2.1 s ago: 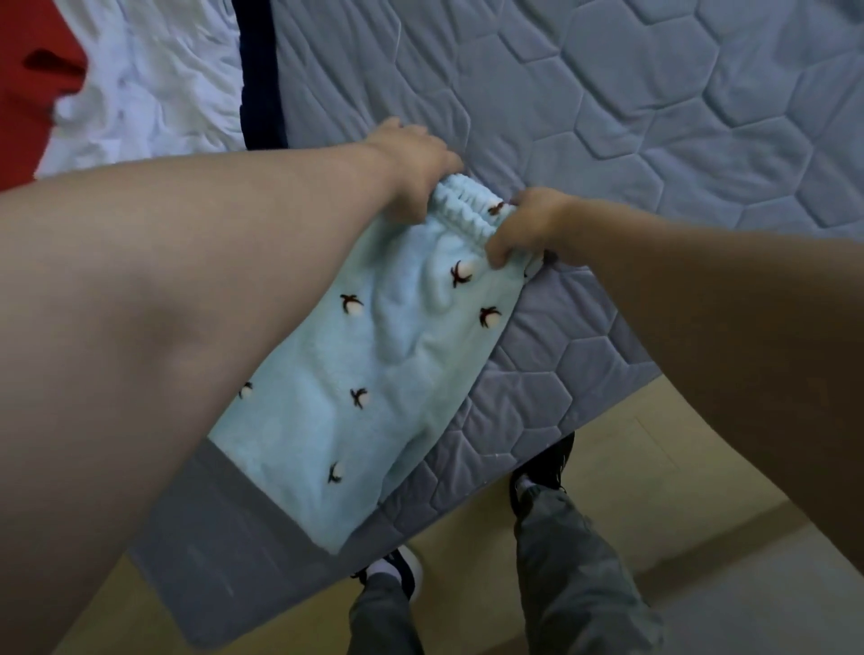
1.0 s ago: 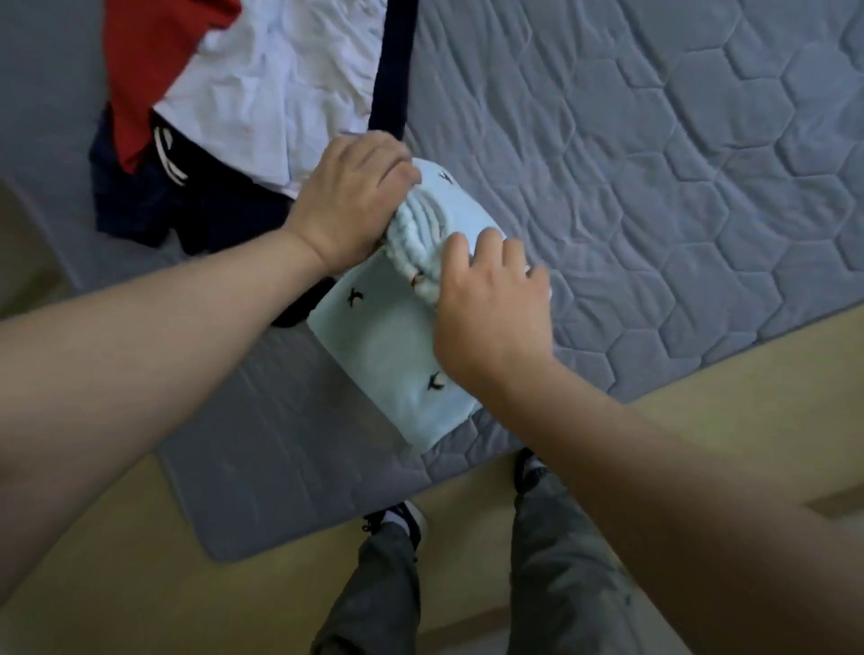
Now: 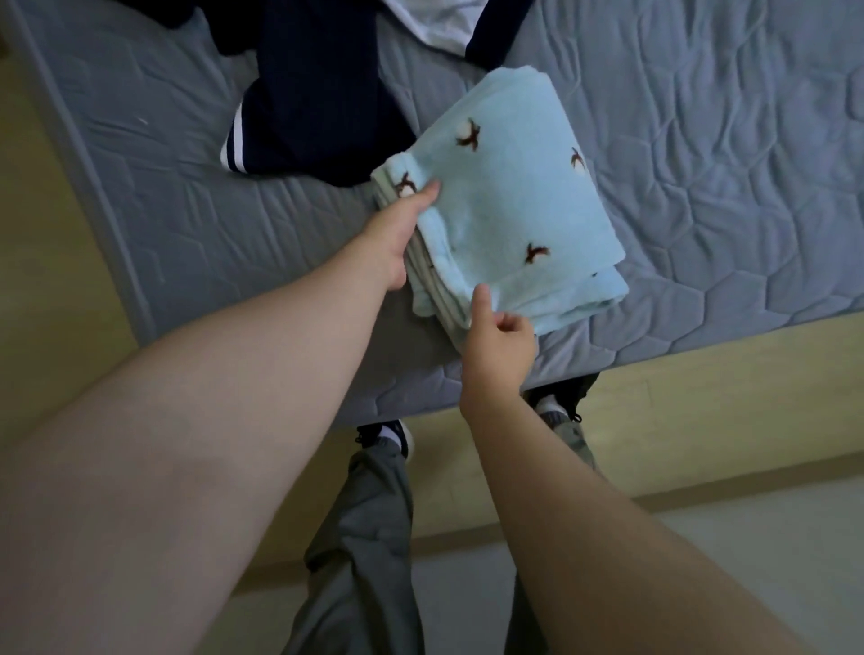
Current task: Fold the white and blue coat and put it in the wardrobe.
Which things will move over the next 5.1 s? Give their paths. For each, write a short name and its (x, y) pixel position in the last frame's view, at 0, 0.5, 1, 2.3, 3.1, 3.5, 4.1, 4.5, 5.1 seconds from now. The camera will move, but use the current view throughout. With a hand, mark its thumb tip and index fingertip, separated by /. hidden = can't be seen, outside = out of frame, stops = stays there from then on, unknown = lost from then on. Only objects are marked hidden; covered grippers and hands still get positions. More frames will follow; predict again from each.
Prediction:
light blue patterned fleece pants: (502, 209) (482, 232) hidden hidden hidden hidden hidden hidden hidden
left hand: (448, 187)/(451, 209) (441, 212)/(439, 233) unknown
right hand: (483, 287)/(481, 324) (505, 298)/(442, 315) unknown

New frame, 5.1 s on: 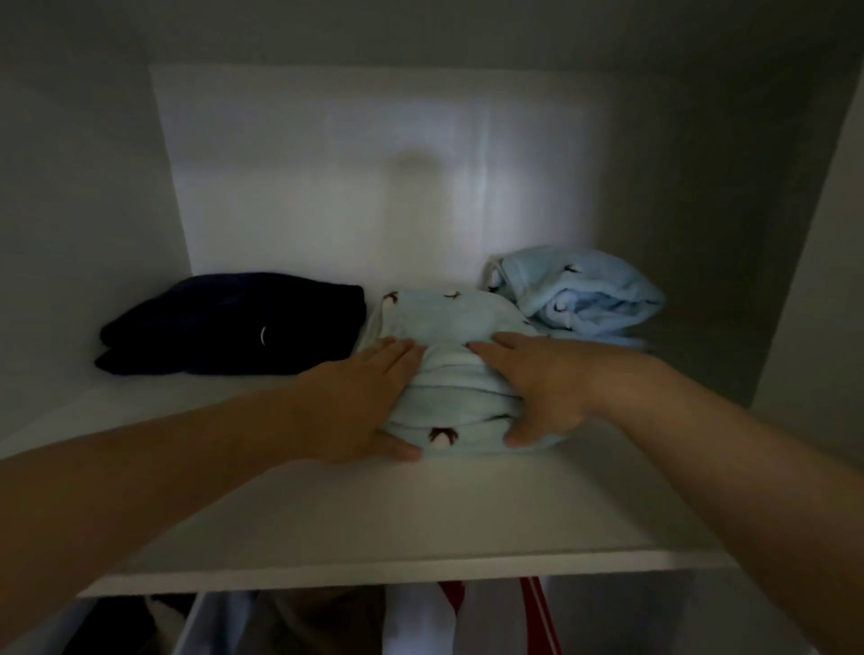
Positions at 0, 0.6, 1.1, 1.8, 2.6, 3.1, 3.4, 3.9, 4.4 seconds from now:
light blue patterned fleece pants: (448, 371) (429, 325) (429, 317) (425, 374) hidden hidden hidden hidden hidden
left hand: (422, 450)/(420, 337) (411, 380)/(407, 312) (416, 378)/(403, 306) (486, 507)/(495, 450) unknown
right hand: (504, 444)/(467, 335) (466, 371)/(450, 306) (468, 366)/(464, 302) (574, 483)/(564, 426) unknown

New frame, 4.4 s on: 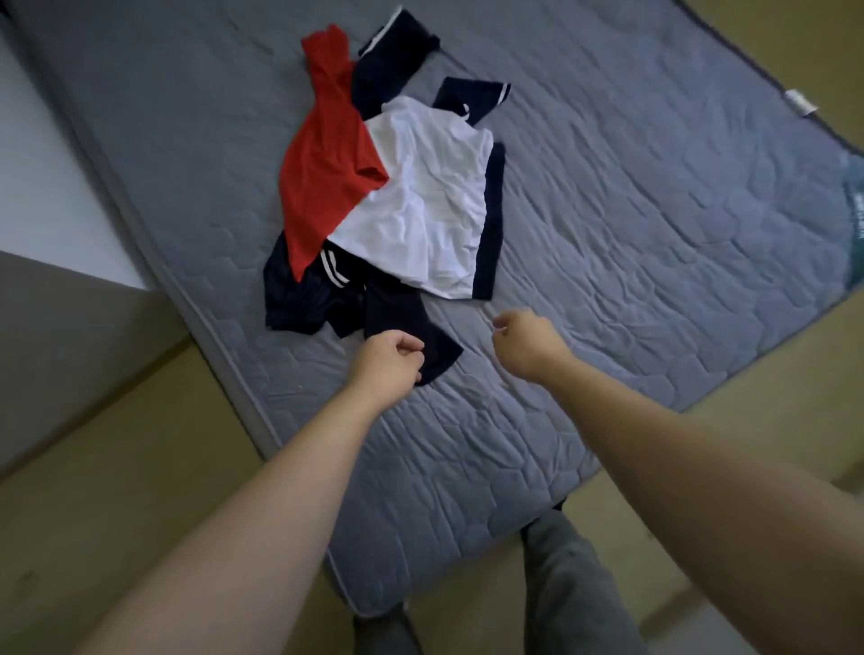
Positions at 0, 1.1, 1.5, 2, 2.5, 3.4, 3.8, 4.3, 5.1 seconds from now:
white and navy zip-up coat: (421, 200) (422, 217) (461, 340) (444, 306) outside (698, 141) (692, 251) outside (540, 224)
left hand: (416, 355)/(422, 351) (413, 379)/(418, 364) (508, 464)/(386, 358) (428, 502)/(364, 410) unknown
right hand: (502, 329)/(497, 325) (478, 305)/(451, 295) (317, 225)/(262, 211) unknown

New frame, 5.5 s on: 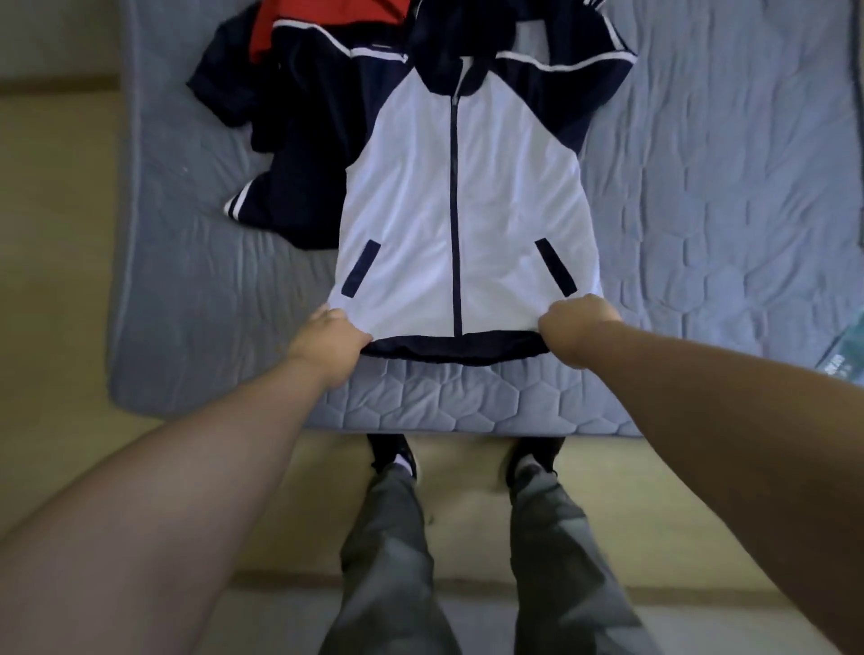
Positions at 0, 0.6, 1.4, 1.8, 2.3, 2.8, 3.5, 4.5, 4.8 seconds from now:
white and navy zip-up coat: (456, 209) (461, 279) (471, 267) (481, 259) (490, 256) (502, 249) (477, 267) (465, 264) (465, 264)
left hand: (343, 343)/(371, 340) (362, 411)/(371, 407) (500, 270)/(504, 255) (549, 235)/(542, 175) (546, 240)/(542, 178) (547, 237)/(542, 180) (544, 255)/(531, 257) (475, 289)/(486, 279) (463, 308)/(491, 304)
right hand: (573, 329)/(561, 338) (557, 421)/(547, 419) (597, 267)/(593, 261) (632, 143)/(587, 167) (652, 143)/(627, 161) (711, 86)/(690, 85) (580, 235)/(585, 240) (541, 271)/(532, 293) (526, 274)/(521, 290)

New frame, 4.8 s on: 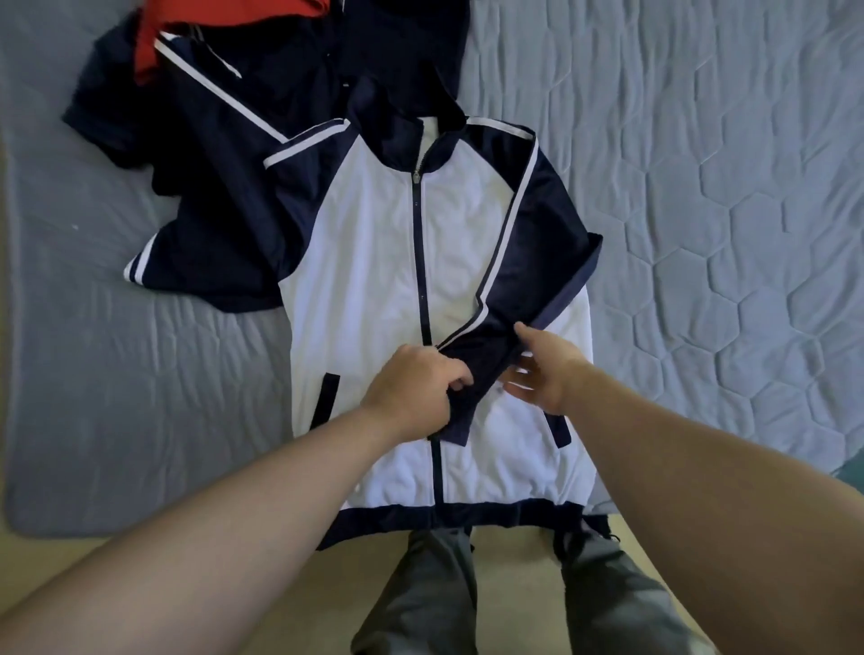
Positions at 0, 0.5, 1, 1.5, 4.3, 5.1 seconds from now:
white and navy zip-up coat: (429, 324) (435, 317) (456, 319) (437, 323) (428, 327) (434, 314)
left hand: (432, 386)/(469, 375) (476, 410)/(477, 394) (385, 226)/(387, 187) (347, 353)/(337, 355) (387, 470)/(389, 466) (219, 266)/(234, 283)
right hand: (510, 326)/(506, 345) (539, 341)/(533, 345) (542, 252)/(532, 254) (547, 269)/(539, 260) (552, 267)/(565, 264) (371, 329)/(359, 324)

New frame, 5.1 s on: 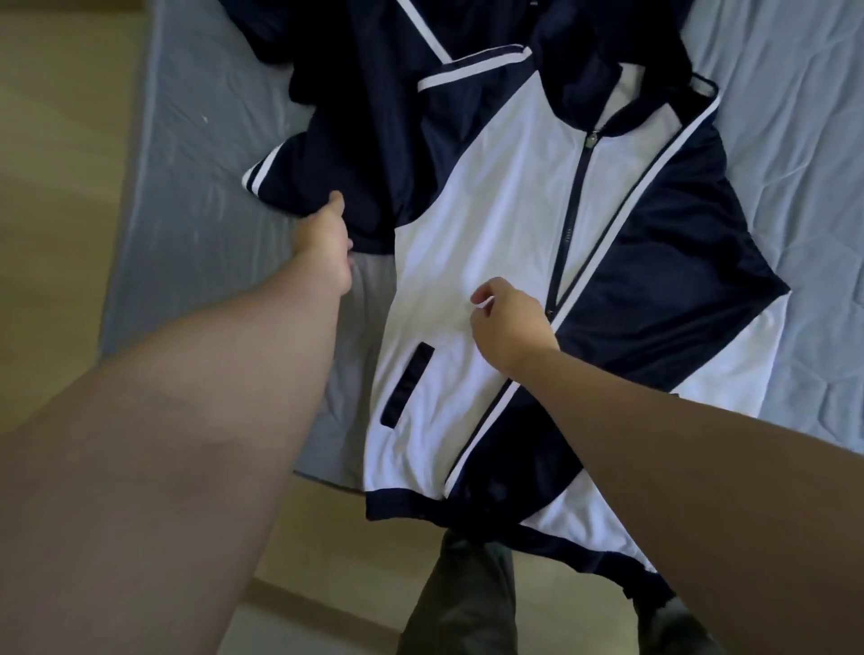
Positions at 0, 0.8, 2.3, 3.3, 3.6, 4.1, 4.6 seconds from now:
white and navy zip-up coat: (560, 311) (560, 311) (546, 281) (563, 321) (558, 326) (564, 314) (566, 317)
left hand: (342, 195)/(350, 217) (271, 197)/(282, 199) outside (448, 339)/(470, 343) (417, 262)/(394, 259) (427, 186)/(447, 202) (448, 219)/(450, 228)
right hand: (490, 309)/(477, 300) (416, 266)/(412, 257) (432, 295)/(431, 247) (650, 272)/(640, 293) (572, 253)/(642, 208) (645, 440)/(636, 435) (629, 433)/(628, 334)

